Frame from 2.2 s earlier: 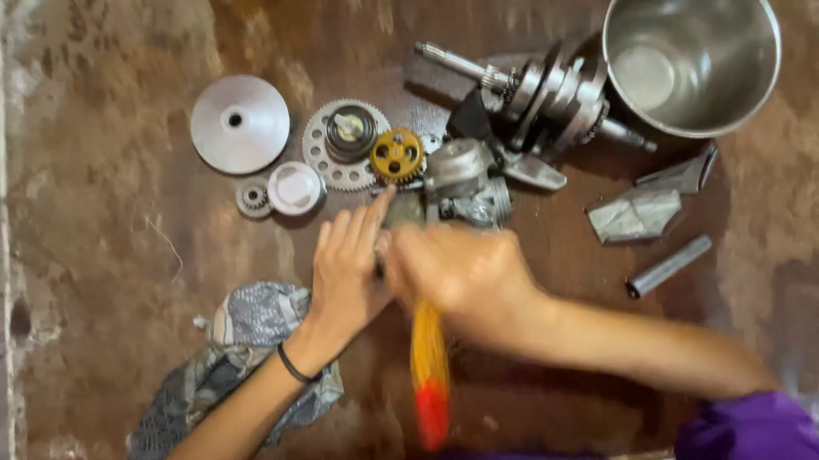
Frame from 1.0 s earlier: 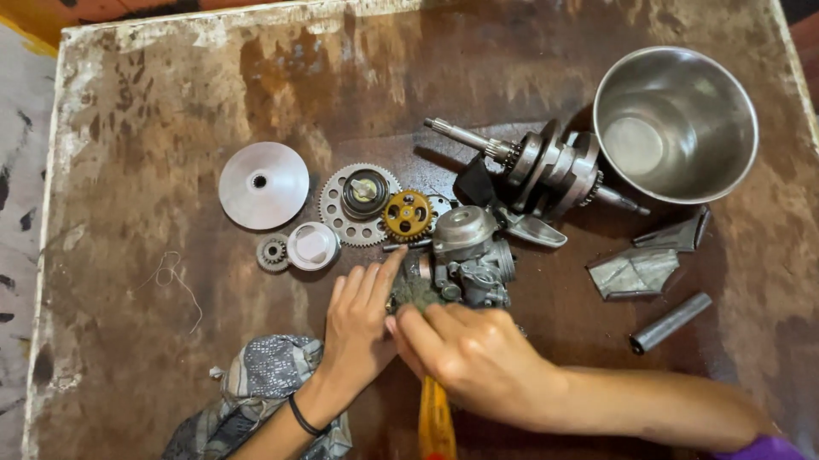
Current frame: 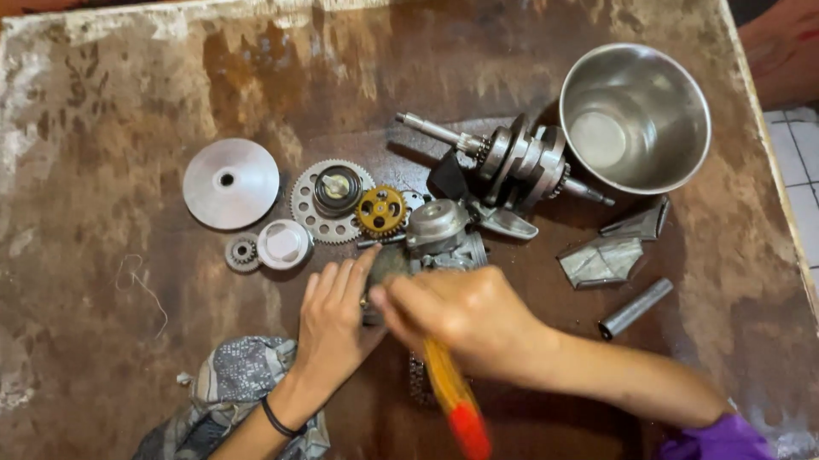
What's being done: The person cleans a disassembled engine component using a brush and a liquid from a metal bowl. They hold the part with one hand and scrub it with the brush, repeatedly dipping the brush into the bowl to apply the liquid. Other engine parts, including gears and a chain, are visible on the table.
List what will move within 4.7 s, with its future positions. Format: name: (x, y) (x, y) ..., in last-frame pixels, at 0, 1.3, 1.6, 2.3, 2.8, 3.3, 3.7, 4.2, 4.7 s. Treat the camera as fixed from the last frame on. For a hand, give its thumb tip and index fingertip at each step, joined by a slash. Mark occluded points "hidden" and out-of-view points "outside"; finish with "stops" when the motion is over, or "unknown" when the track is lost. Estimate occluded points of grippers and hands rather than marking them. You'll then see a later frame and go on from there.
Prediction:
wooden paintbrush with red tip: (433, 345) (421, 334) (433, 300) (573, 254) (561, 253) (556, 276) (538, 269) (544, 255) (543, 245)
right hand: (382, 304)/(417, 310) (373, 297)/(398, 297) (385, 278)/(405, 277) (487, 242)/(498, 241) (468, 225)/(483, 234) (479, 230)/(478, 236) (467, 231)/(497, 253) (475, 223)/(493, 239) (477, 213)/(487, 231)

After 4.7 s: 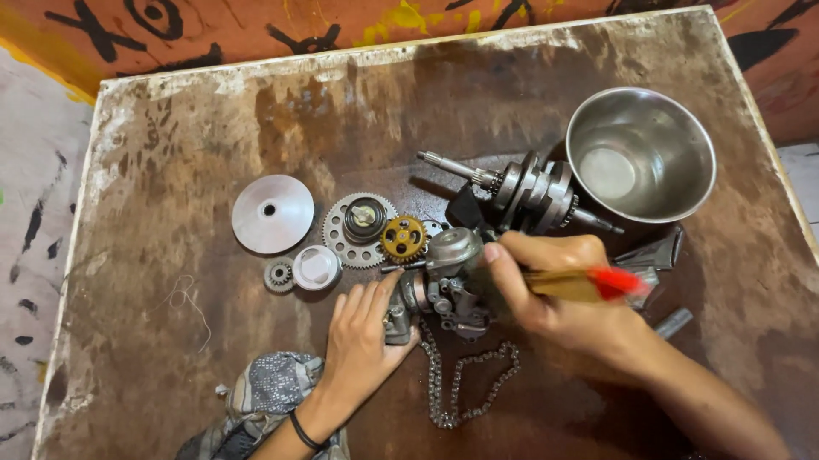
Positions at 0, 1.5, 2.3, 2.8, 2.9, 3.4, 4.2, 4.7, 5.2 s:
wooden paintbrush with red tip: (553, 281) (545, 332) (607, 289) (632, 348) (627, 330) (622, 316) (753, 193) (688, 141) (613, 274)
gray metal carburetor with intake flange: (444, 287) (442, 290) (440, 283) (442, 278) (442, 279) (442, 266) (447, 280) (442, 281) (432, 278)
left hand: (414, 332)/(394, 272) (412, 334)/(396, 272) (434, 341)/(399, 278) (427, 325)/(397, 275) (429, 322)/(400, 275) (411, 266)/(398, 240) (414, 264)/(424, 248) (404, 261)/(416, 261) (400, 256)/(410, 259)
right hand: (490, 250)/(500, 268) (479, 288)/(481, 288) (520, 287)/(510, 239) (541, 309)/(528, 302) (547, 284)/(535, 274) (547, 289)/(531, 289) (760, 182)/(712, 178) (650, 133)/(655, 132) (529, 237)/(516, 229)

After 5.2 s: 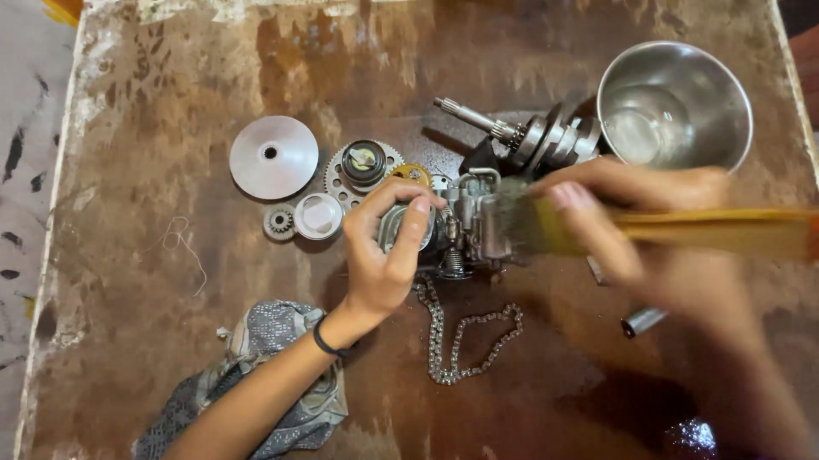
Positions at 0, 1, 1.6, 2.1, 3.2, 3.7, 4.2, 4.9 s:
wooden paintbrush with red tip: (653, 229) (548, 255) (549, 265) (555, 256) (535, 293) (604, 263) (537, 310) (637, 331)
left hand: (422, 201)/(431, 206) (361, 199)/(414, 187) (351, 204)/(437, 180) (363, 201)/(432, 215) (390, 203)/(424, 199) (398, 208)/(432, 200) (397, 202)/(429, 207) (437, 210)/(430, 210)
right hand: (564, 186)/(549, 178) (475, 201)/(472, 203) (442, 249)/(438, 230) (480, 230)/(488, 221) (471, 250)/(468, 250) (496, 226)/(488, 223) (484, 254)/(486, 256) (560, 269)/(550, 265)

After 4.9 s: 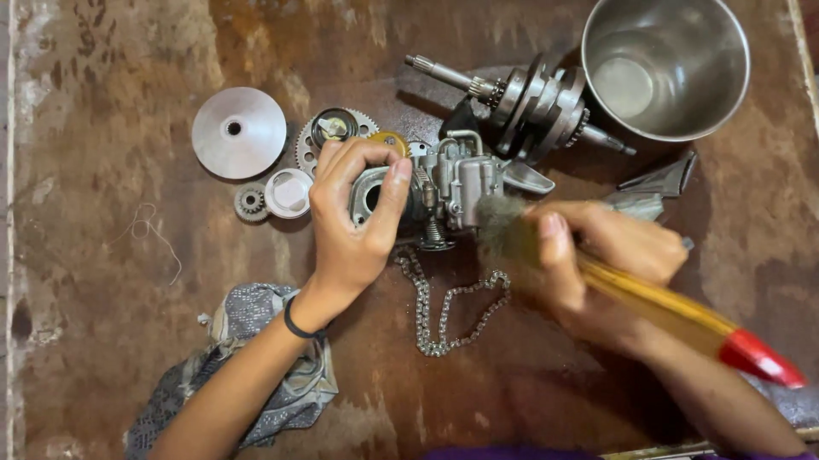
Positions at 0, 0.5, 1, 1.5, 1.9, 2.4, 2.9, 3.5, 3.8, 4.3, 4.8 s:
wooden paintbrush with red tip: (621, 289) (551, 337) (708, 281) (754, 46) (643, 113) (542, 88) (469, 100) (500, 96) (489, 97) (482, 102) (457, 89)
gray metal carburetor with intake flange: (439, 193) (441, 192) (440, 187) (441, 193) (446, 198) (438, 201) (433, 209) (432, 209) (434, 214) (434, 213) (444, 207)
left hand: (403, 169)/(396, 170) (399, 166)/(392, 169) (395, 166)/(393, 165) (396, 173)/(394, 175) (405, 177)/(400, 176) (400, 180)/(372, 174) (387, 178)/(377, 174) (387, 175)/(376, 178) (394, 192)/(393, 180) stops
right hand: (540, 227)/(529, 224) (483, 297)/(483, 268) (591, 179)/(600, 160) (671, 61)/(692, 52) (513, 135)/(517, 96) (428, 107)/(480, 175) (387, 88)/(434, 161) (439, 148)/(436, 103) (431, 94)/(475, 115) (433, 119)/(463, 124) (425, 69)/(447, 100)

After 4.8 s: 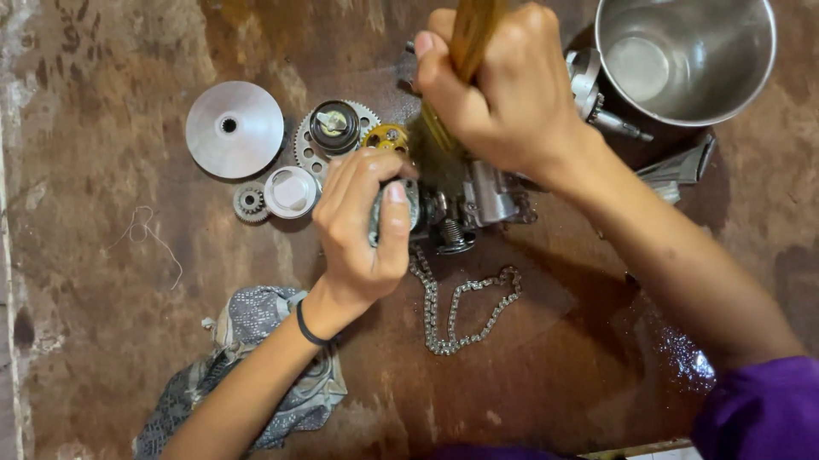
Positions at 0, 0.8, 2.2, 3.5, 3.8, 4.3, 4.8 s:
wooden paintbrush with red tip: (463, 70) (488, 72) (646, 129) (696, 211) (678, 231) (678, 209) (692, 248)
gray metal carburetor with intake flange: (450, 201) (453, 204) (430, 178) stops
left hand: (398, 188)/(401, 175) (407, 187)/(412, 177) (388, 144)/(378, 152) stops
right hand: (427, 50)/(452, 83) (434, 82)/(467, 116) (605, 113)/(568, 136) (602, 231)/(605, 233) (607, 215)/(602, 234) (626, 180)/(599, 193) (609, 235)/(603, 275)

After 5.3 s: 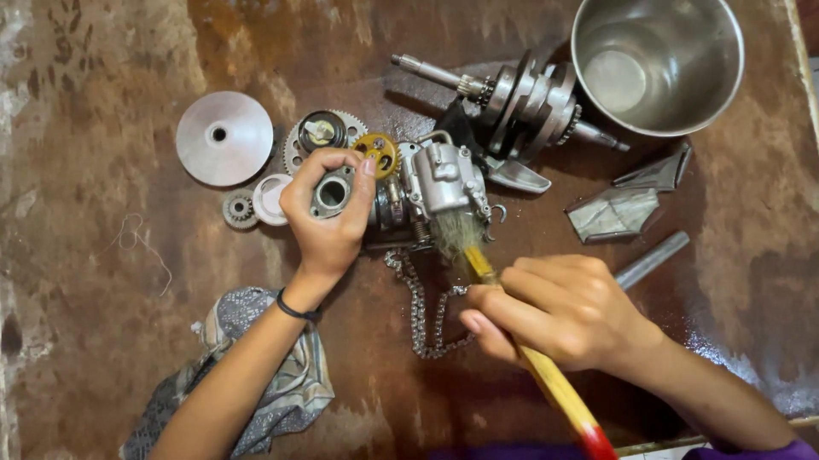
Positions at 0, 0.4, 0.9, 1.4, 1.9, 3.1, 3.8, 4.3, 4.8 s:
wooden paintbrush with red tip: (522, 339) (521, 323) (504, 320) (487, 300) (538, 347) (499, 331) (548, 272) (539, 288) (589, 275)
gray metal carburetor with intake flange: (409, 193) (409, 193) (410, 191) (409, 192) (409, 195) (415, 194) (428, 197) (438, 207) (447, 211)
left hand: (367, 163)/(360, 169) (366, 164)/(359, 171) (364, 164)/(359, 168) (364, 165)/(356, 171) (363, 167)/(356, 173) (368, 170)/(363, 176) (390, 182)/(376, 187) (411, 202)/(394, 205) (432, 219)/(413, 212)
right hand: (465, 302)/(489, 300) (472, 295)/(493, 296) (465, 294)/(494, 298) (459, 288)/(482, 288) (473, 311)/(497, 308) (448, 311)/(432, 268) (485, 278)/(477, 244) (487, 293)/(480, 254) (502, 246)/(505, 223)

